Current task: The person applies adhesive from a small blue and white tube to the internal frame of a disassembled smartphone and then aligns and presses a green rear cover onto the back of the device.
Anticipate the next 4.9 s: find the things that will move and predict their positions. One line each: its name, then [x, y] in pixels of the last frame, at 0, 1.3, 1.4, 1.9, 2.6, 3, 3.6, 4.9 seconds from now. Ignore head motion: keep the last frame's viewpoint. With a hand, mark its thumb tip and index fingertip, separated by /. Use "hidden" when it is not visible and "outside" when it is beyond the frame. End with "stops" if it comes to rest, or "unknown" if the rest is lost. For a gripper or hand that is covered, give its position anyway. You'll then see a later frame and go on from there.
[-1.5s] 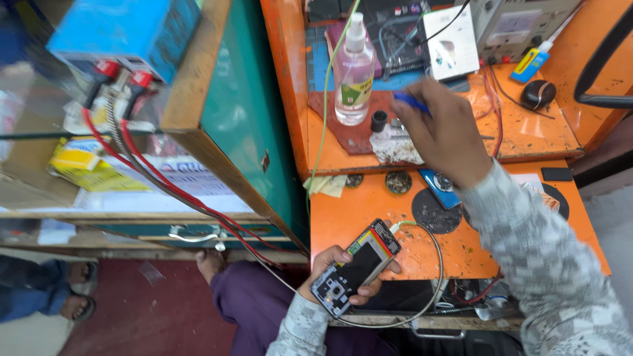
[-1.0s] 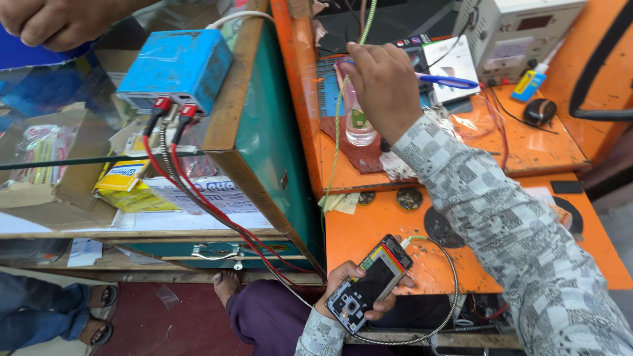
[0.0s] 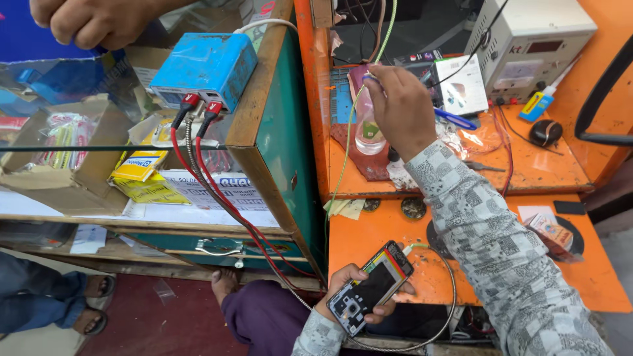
disassembled black smartphone: [370, 288] [368, 292] [363, 293] [365, 292] [359, 298] [365, 300] [359, 309] [356, 304]
blue and pink toothbrush: [437, 113] [435, 206] [415, 220] [425, 203] [405, 224] [409, 216] [396, 232] [388, 229]
left hand: [362, 273]/[404, 279] [357, 285]/[400, 286] [355, 283]/[398, 285] [353, 289]/[396, 285] [345, 257]/[393, 274] [337, 253]/[396, 268] [341, 253]/[394, 280] [337, 252]/[386, 269]
right hand: [369, 81]/[373, 71] [391, 254]/[389, 244] [380, 271]/[378, 262] [389, 253]/[384, 243] [373, 280]/[366, 271] [381, 262]/[370, 259] [366, 293]/[357, 278] [361, 288]/[353, 275]

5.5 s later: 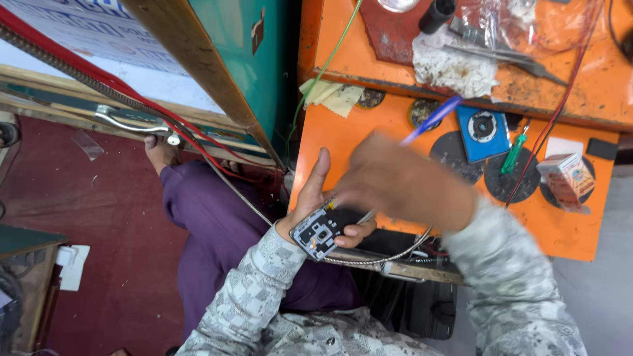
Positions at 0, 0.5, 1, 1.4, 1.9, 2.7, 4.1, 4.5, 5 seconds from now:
disassembled black smartphone: [334, 222] [326, 230] [342, 217] [335, 224] [324, 244] [328, 229] [322, 245] [325, 232] [341, 221]
blue and pink toothbrush: [411, 136] [391, 150] [422, 135] [414, 144] [381, 166] [397, 146] [379, 163] [391, 150] [418, 139]
left hand: [320, 151]/[382, 183] [321, 150]/[378, 177] [321, 148]/[379, 192] [327, 149]/[386, 185] [323, 148]/[385, 182] [321, 146]/[373, 177] [321, 149]/[379, 170] [318, 150]/[379, 188] [318, 149]/[378, 187]
right hand: [357, 214]/[340, 197] [340, 241]/[325, 219] [350, 199]/[348, 185] [356, 219]/[341, 201] [313, 242]/[312, 227] [347, 228]/[329, 210] [318, 243]/[316, 226] [342, 234]/[321, 211] [346, 198]/[342, 188]

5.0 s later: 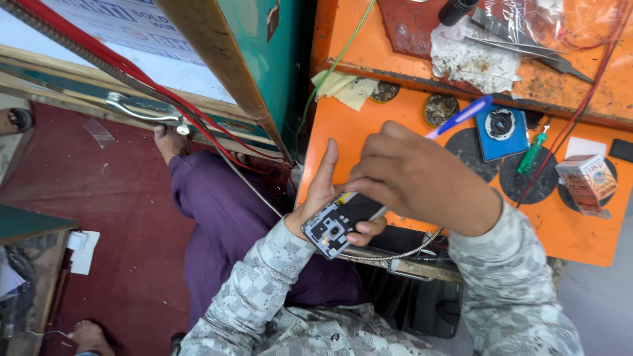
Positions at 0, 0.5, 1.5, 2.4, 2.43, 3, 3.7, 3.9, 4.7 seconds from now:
disassembled black smartphone: [350, 216] [333, 245] [354, 222] [346, 216] [346, 215] [351, 213] [337, 204] [344, 202] [341, 197]
blue and pink toothbrush: [435, 133] [383, 162] [435, 142] [425, 177] [422, 176] [445, 146] [428, 147] [429, 148] [420, 169]
left hand: [328, 142]/[389, 182] [334, 143]/[383, 165] [330, 147]/[392, 187] [327, 143]/[389, 184] [327, 143]/[390, 180] [342, 132]/[407, 164] [330, 129]/[376, 168] [338, 125]/[388, 178] [334, 125]/[374, 163]
right hand: [356, 193]/[353, 182] [322, 243]/[321, 224] [368, 213]/[354, 195] [366, 215]/[350, 180] [363, 217]/[346, 181] [369, 231]/[341, 184] [355, 218]/[356, 178] [365, 206]/[362, 178] [359, 195]/[348, 166]

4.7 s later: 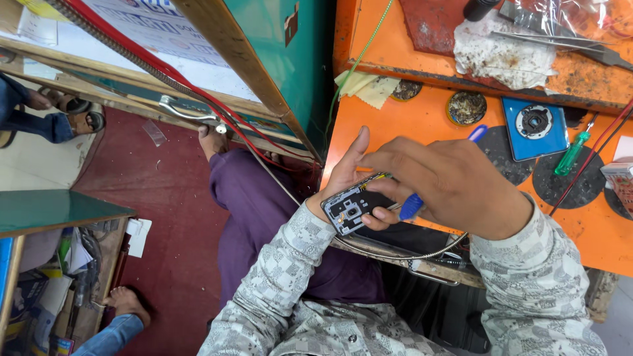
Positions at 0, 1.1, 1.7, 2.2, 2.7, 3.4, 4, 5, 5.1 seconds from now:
disassembled black smartphone: [365, 199] [393, 170] [393, 169] [357, 211] [368, 199] [388, 176] [389, 171] [354, 212] [366, 204]
blue and pink toothbrush: [443, 173] [447, 174] [442, 176] [440, 165] [455, 153] [445, 178] [435, 176] [429, 156] [449, 141]
left hand: [360, 128]/[399, 167] [362, 125]/[404, 126] [363, 121]/[408, 128] [365, 127]/[417, 142] [361, 132]/[404, 183] [364, 126]/[408, 121] [359, 126]/[411, 135] [364, 127]/[407, 156] [365, 131]/[399, 166]
right hand: [380, 197]/[369, 168] [367, 207]/[319, 180] [362, 213]/[330, 189] [372, 205]/[347, 175] [385, 202]/[370, 170] [368, 217]/[328, 196] [357, 214]/[340, 202] [361, 217]/[350, 200] [372, 200]/[368, 184]

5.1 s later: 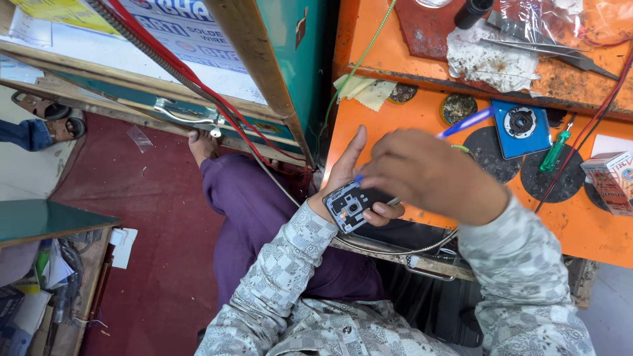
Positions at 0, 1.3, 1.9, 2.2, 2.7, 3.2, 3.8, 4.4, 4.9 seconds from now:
disassembled black smartphone: [363, 200] [370, 200] [370, 198] [372, 197] [382, 191] [380, 192] [378, 193] [369, 197] [372, 206]
blue and pink toothbrush: [441, 135] [442, 122] [454, 124] [462, 123] [493, 109] [476, 111] [478, 113] [448, 119] [441, 123]
left hand: [359, 130]/[393, 161] [363, 126]/[406, 159] [360, 125]/[404, 157] [360, 126]/[419, 161] [358, 130]/[427, 174] [358, 131]/[426, 170] [357, 131]/[424, 172] [356, 128]/[421, 168] [361, 133]/[416, 173]
right hand: [370, 194]/[365, 178] [384, 187]/[377, 177] [385, 188]/[382, 173] [391, 186]/[386, 172] [408, 162]/[405, 150] [400, 167]/[396, 159] [400, 165]/[397, 158] [389, 183]/[385, 171] [382, 198]/[378, 182]

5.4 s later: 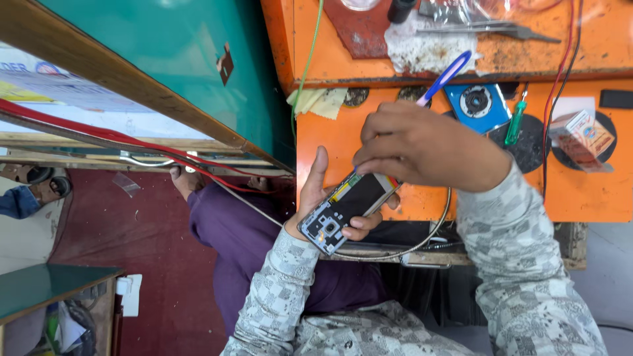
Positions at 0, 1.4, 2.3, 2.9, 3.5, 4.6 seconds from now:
disassembled black smartphone: [351, 204] [341, 212] [345, 207] [332, 219] [330, 217] [338, 209]
blue and pink toothbrush: [422, 102] [404, 115] [410, 115] [401, 138] [399, 143] [401, 130]
left hand: [316, 147]/[394, 182] [315, 153]/[382, 175] [312, 154]/[385, 177] [316, 148]/[369, 182] [313, 148]/[368, 180] [310, 149]/[375, 185]
right hand: [365, 176]/[359, 166] [358, 196]/[350, 186] [354, 193]/[332, 146] [352, 204]/[313, 171] [349, 224]/[325, 176] [369, 198]/[324, 158]

